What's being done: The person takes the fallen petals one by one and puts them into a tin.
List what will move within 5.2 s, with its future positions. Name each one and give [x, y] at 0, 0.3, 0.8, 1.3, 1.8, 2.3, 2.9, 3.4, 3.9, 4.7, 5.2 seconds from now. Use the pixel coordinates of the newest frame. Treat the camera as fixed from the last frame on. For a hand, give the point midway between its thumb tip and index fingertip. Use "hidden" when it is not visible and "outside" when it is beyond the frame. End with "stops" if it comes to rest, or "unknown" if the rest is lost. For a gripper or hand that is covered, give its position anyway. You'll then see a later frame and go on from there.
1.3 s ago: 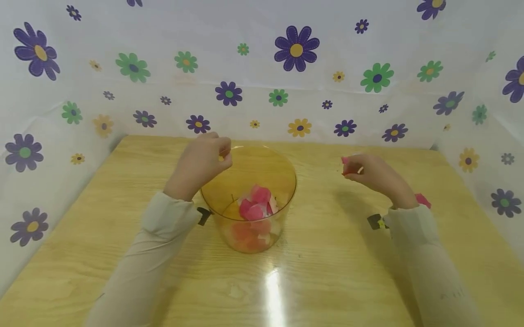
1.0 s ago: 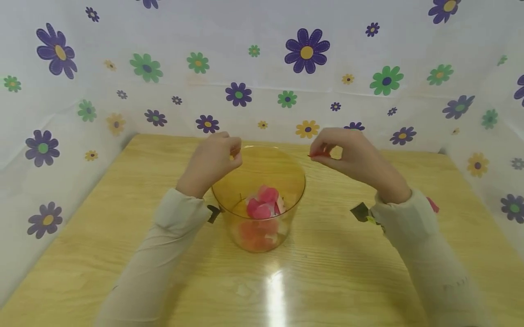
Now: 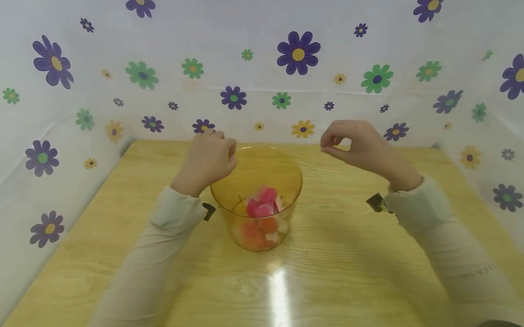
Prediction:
pink petal: [363, 159] [363, 159] [363, 159] [362, 160] [361, 157] [329, 137] [270, 193] [264, 202] stops
right hand: [311, 153] [345, 144] [348, 155] [345, 159] [346, 159] [318, 144] [268, 188] [278, 176] [339, 133] [332, 161] [334, 163]

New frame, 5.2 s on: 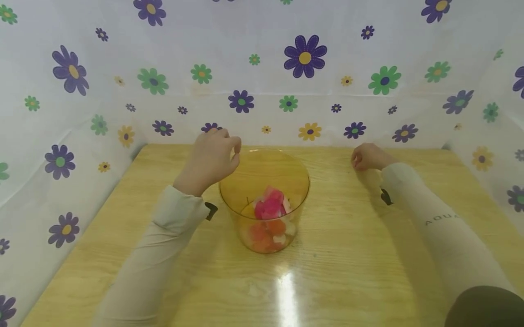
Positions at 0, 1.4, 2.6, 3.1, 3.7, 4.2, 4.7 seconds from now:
pink petal: [355, 161] [284, 184] [271, 198] [272, 194] [272, 194] hidden hidden
right hand: [342, 165] [275, 187] [264, 197] [273, 188] [345, 148] [351, 157] [353, 159]

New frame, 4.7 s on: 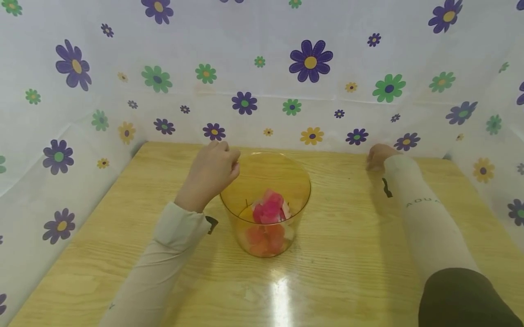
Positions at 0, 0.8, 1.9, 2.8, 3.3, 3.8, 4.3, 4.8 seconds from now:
whitish petal: hidden hidden [380, 171] [302, 174] [278, 199] [258, 220] stops
right hand: [354, 165] [360, 164] [363, 168] [291, 176] [285, 185] [338, 160] [411, 168] [409, 198]

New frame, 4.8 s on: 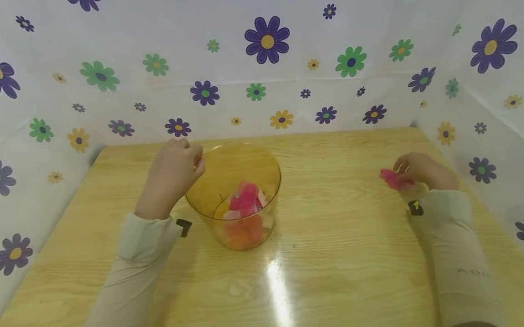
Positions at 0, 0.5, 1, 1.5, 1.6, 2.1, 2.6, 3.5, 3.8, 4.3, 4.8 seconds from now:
pink petal: [395, 181] [394, 182] [392, 183] [393, 181] [393, 180] [343, 153] [257, 168] [244, 202] [244, 202] hidden hidden
right hand: [380, 174] [376, 178] [375, 182] [375, 180] [374, 178] [328, 156] [250, 169] [255, 165] [301, 147] [361, 165] [365, 173]

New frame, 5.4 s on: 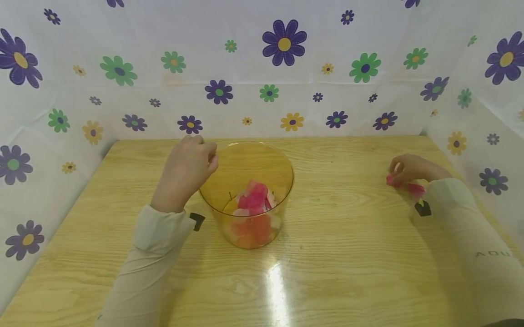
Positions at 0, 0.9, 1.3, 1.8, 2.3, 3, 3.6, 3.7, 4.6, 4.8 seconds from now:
pink petal: [392, 180] [392, 178] [382, 163] [308, 149] [236, 182] [225, 200] stops
right hand: [374, 178] [376, 180] [364, 167] [297, 157] [235, 178] [294, 160] [392, 175] [398, 180] stops

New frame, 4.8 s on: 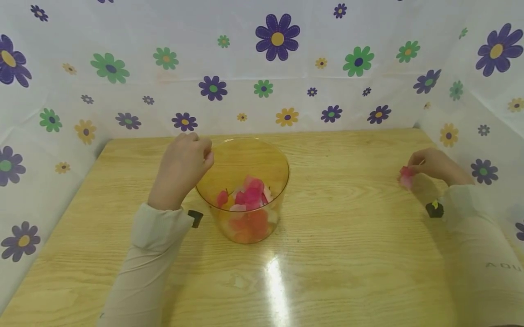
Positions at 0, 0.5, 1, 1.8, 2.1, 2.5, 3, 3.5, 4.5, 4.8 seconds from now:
dark pink petal: [406, 172] [400, 173] [393, 169] [350, 159] [324, 149] [268, 156] [251, 197] stops
pink petal: hidden hidden hidden [360, 184] [360, 184] [360, 184] [360, 184] [360, 184] [358, 178] [325, 144]
pale pink petal: [406, 182] [402, 182] [395, 180] [376, 183] stops
right hand: [390, 171] [384, 171] [376, 169] [334, 162] [308, 155] [262, 159] [272, 158] [335, 174] [343, 178] [314, 153]

